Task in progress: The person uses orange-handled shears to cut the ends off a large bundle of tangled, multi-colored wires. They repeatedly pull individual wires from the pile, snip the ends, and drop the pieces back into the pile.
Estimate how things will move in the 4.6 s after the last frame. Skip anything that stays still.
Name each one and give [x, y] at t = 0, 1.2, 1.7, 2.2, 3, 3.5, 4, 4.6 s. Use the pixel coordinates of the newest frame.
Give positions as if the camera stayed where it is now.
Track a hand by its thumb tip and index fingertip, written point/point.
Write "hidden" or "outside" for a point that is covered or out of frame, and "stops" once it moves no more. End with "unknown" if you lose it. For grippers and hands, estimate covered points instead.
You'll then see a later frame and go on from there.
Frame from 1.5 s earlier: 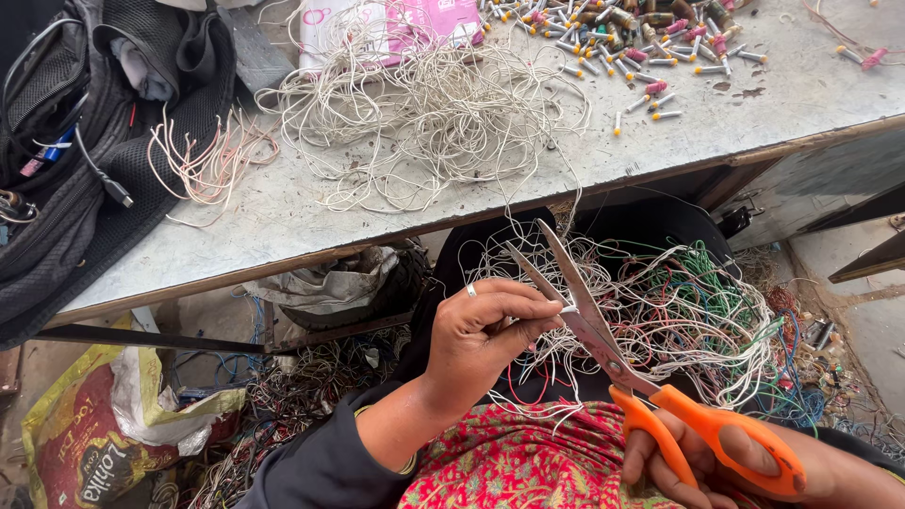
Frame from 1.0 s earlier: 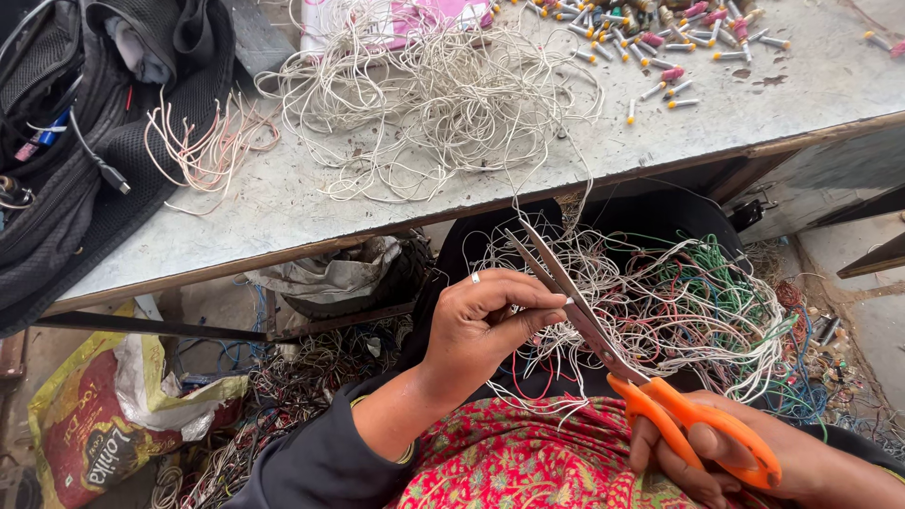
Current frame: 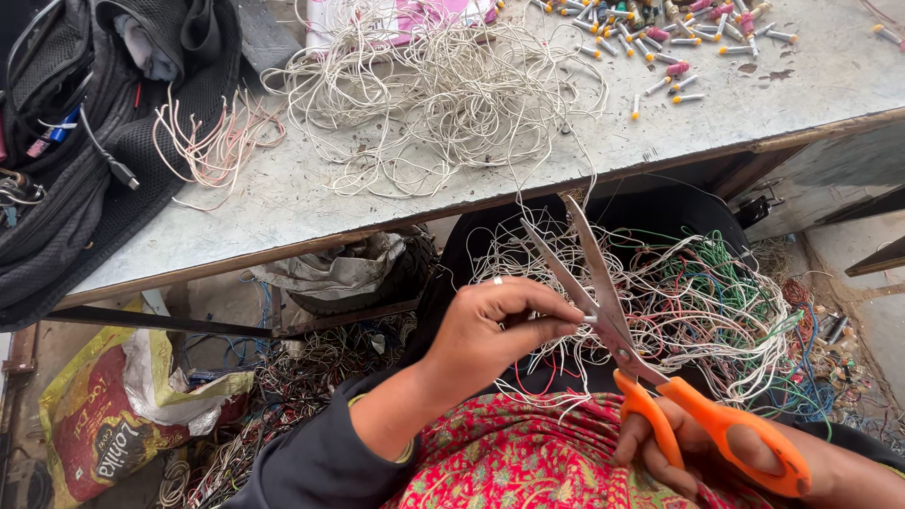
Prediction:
orange-handled shears: [624, 355] [618, 369] [608, 368] [620, 367] [614, 367] [604, 370] stops
small silver plug with yellow tip: [588, 320] [580, 326] [562, 307] [565, 301] [570, 304] [557, 307] [545, 304] [569, 334]
left hand: [562, 330]/[574, 314] [563, 332]/[569, 317] [541, 305]/[548, 299] [548, 314]/[549, 297] [557, 328]/[558, 315] [539, 319]/[542, 308] [547, 336]/[532, 302] [566, 349]/[552, 334]
right hand: [755, 428]/[633, 454] [660, 463]/[628, 451] [656, 439]/[634, 459] [712, 445]/[631, 461] [635, 460]/[626, 458] [635, 449]/[626, 462] [645, 443]/[629, 454] [692, 471]/[620, 459]

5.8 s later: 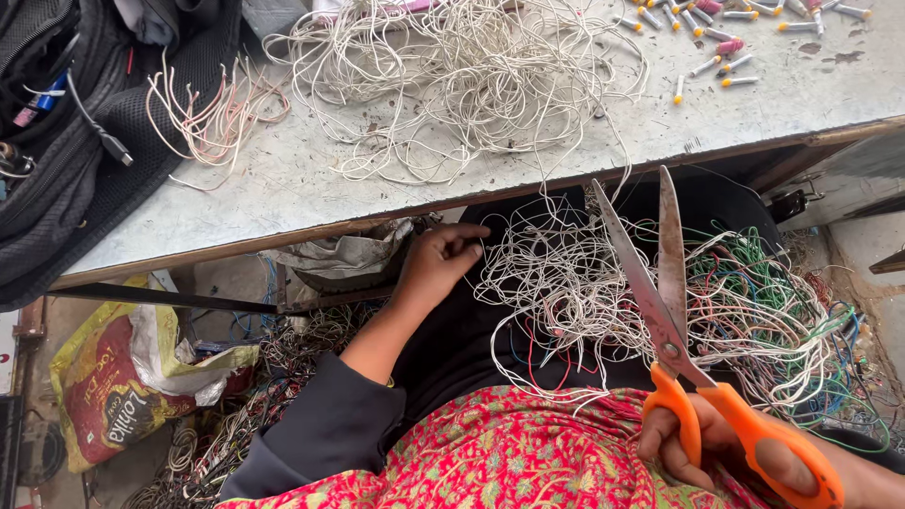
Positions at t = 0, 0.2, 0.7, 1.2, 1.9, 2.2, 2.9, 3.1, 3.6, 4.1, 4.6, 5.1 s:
orange-handled shears: [669, 349] [670, 349] [693, 351] [832, 306] [729, 317] [712, 313] [699, 318] [695, 318] [691, 320] stops
left hand: [482, 251]/[487, 235] [488, 259]/[485, 250] [466, 256]/[467, 250] outside [544, 322]/[571, 303] [516, 307]/[527, 299] [575, 292]/[579, 284] [558, 314]/[569, 284] [558, 284]/[543, 260] [565, 304]/[554, 299] [559, 334]/[561, 311] [541, 333]/[556, 324]
right hand: [774, 440]/[657, 446] [771, 432]/[662, 433] [810, 455]/[675, 457] outside/[744, 417] [848, 425]/[680, 418] [833, 424]/[674, 413] [821, 416]/[668, 411] [817, 417]/[665, 413] [813, 424]/[664, 414] stops

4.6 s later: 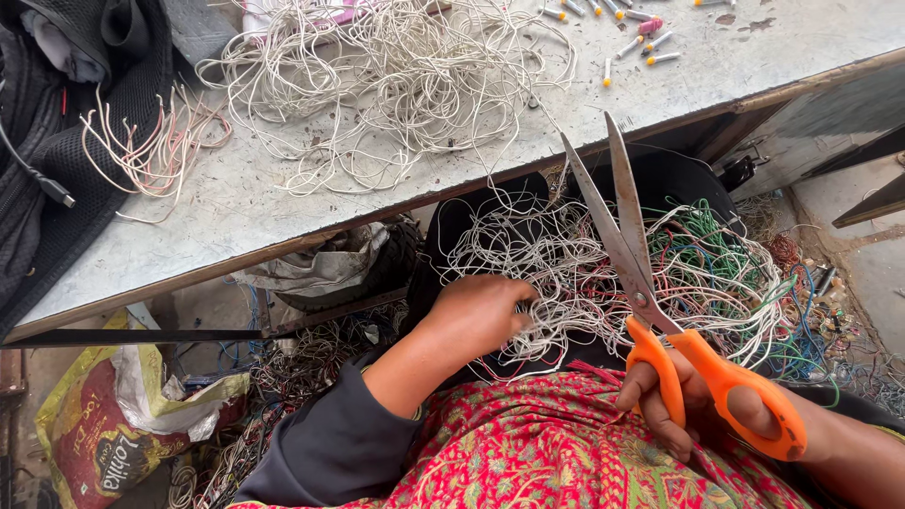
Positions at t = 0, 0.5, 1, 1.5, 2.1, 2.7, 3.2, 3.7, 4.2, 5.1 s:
orange-handled shears: [641, 298] [638, 298] [637, 301] [632, 304] [617, 312] [615, 315] [609, 314] [595, 354] [584, 362] [639, 339]
small silver wire-end connector: hidden hidden hidden hidden hidden hidden hidden [450, 255] [476, 268] [479, 263]
left hand: [528, 325]/[529, 302] [510, 326]/[524, 315] [516, 328]/[516, 319] [512, 327]/[508, 313] [521, 288]/[514, 283] [517, 287]/[526, 270] [512, 303]/[519, 300] [455, 262]/[444, 250] [474, 273]/[472, 260] [471, 269]/[472, 262]
right hand: [753, 386]/[627, 393] [750, 384]/[626, 391] [749, 392]/[624, 397] [742, 392]/[621, 397] [713, 399]/[614, 394] [715, 400]/[612, 400] [721, 397]/[608, 405] [726, 431]/[624, 450] [697, 407]/[632, 452] [702, 430]/[653, 424]

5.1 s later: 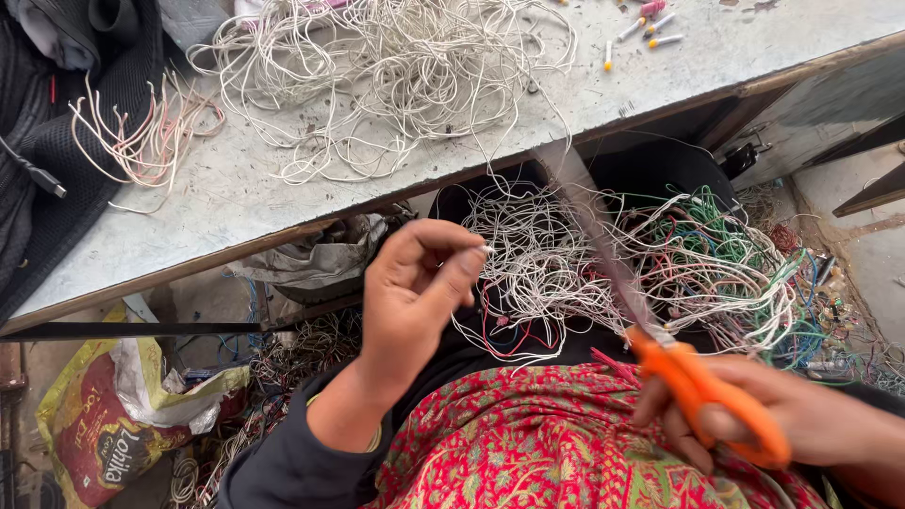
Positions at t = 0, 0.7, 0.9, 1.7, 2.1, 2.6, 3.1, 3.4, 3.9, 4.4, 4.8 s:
orange-handled shears: [643, 328] [799, 251] [755, 259] [729, 267] [716, 269] [706, 271] [686, 281] [680, 281] [665, 303] [628, 322] [620, 326]
small silver wire-end connector: hidden hidden hidden hidden hidden hidden hidden hidden hidden [505, 204] [526, 232]
left hand: [475, 257]/[477, 249] [581, 291]/[599, 275] [579, 290]/[584, 281] [575, 300]/[591, 299] [567, 292]/[575, 290] [575, 302]/[578, 285] [572, 275]/[580, 263] [568, 291]/[588, 283] [577, 277]/[581, 266] [499, 206]/[495, 195] [527, 241]/[523, 231]
right hand: [707, 417]/[656, 413] [869, 402]/[739, 378] [833, 390]/[725, 376] [805, 380]/[711, 377] [788, 375]/[701, 375] [782, 381]/[693, 376] [760, 384]/[682, 384] [754, 382]/[677, 380] [741, 404]/[663, 402] [752, 375]/[651, 412] [732, 366]/[661, 418]

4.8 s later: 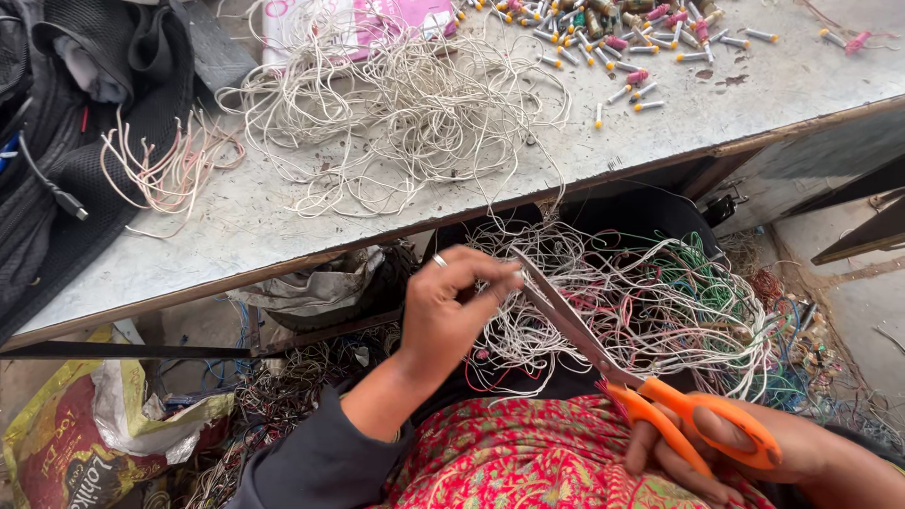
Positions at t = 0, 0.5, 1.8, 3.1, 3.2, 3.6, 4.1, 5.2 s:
orange-handled shears: [605, 366] [602, 365] [714, 304] [603, 371] [604, 366] [613, 347] [604, 356] [599, 364]
tangled bundle of multi-colored wires: [625, 308] [625, 308] [586, 307] [616, 309] [616, 306] [609, 304] [622, 310] [622, 310]
small silver wire-end connector: [518, 274] [557, 327] hidden hidden hidden hidden hidden hidden
small pink plug: hidden hidden hidden [497, 292] [497, 292] [531, 320] [553, 347] [562, 352]
left hand: [518, 282]/[514, 273] [555, 340]/[554, 326] [471, 322]/[492, 301] [489, 301]/[491, 274] [487, 304]/[494, 281] [518, 328]/[524, 312] [538, 352]/[541, 341] [546, 359]/[552, 349]
right hand: [708, 408]/[644, 458] [710, 405]/[631, 457] [788, 413]/[710, 405] [626, 465]/[654, 397] [622, 445]/[653, 372] [623, 424]/[659, 350] [613, 423]/[647, 352] [605, 426]/[637, 378]

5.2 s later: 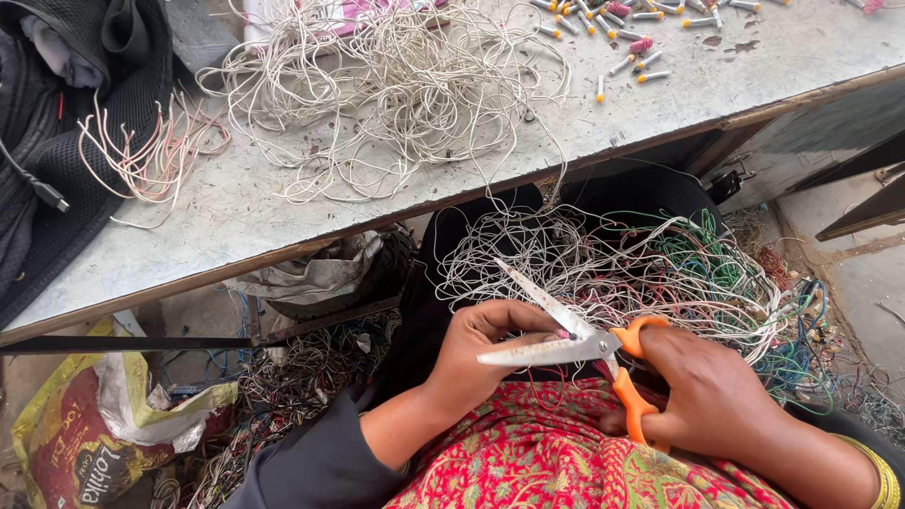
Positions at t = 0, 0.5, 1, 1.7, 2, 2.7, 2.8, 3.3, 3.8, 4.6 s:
orange-handled shears: [602, 345] [600, 339] [599, 332] [618, 342] [595, 356] [607, 343] [608, 353] [600, 369] [598, 375] [591, 367]
small pink plug: [564, 335] hidden hidden [505, 288] [507, 280] [498, 277] [492, 274] [463, 258] [530, 316] [532, 312]
left hand: [548, 342]/[554, 332] [534, 333]/[540, 315] [545, 334]/[539, 313] [512, 299]/[498, 288] [506, 297]/[495, 285] [497, 284]/[492, 275] [491, 284]/[486, 273] [462, 265]/[456, 254] [526, 329]/[520, 327] [521, 326]/[524, 318]
right hand: [608, 408]/[641, 359] [602, 410]/[648, 367] [610, 422]/[660, 377] [648, 454]/[649, 414] [649, 456]/[649, 431] [631, 418]/[647, 420] [646, 443]/[638, 426] [700, 421]/[642, 407] [688, 436]/[619, 401] [649, 434]/[607, 411]

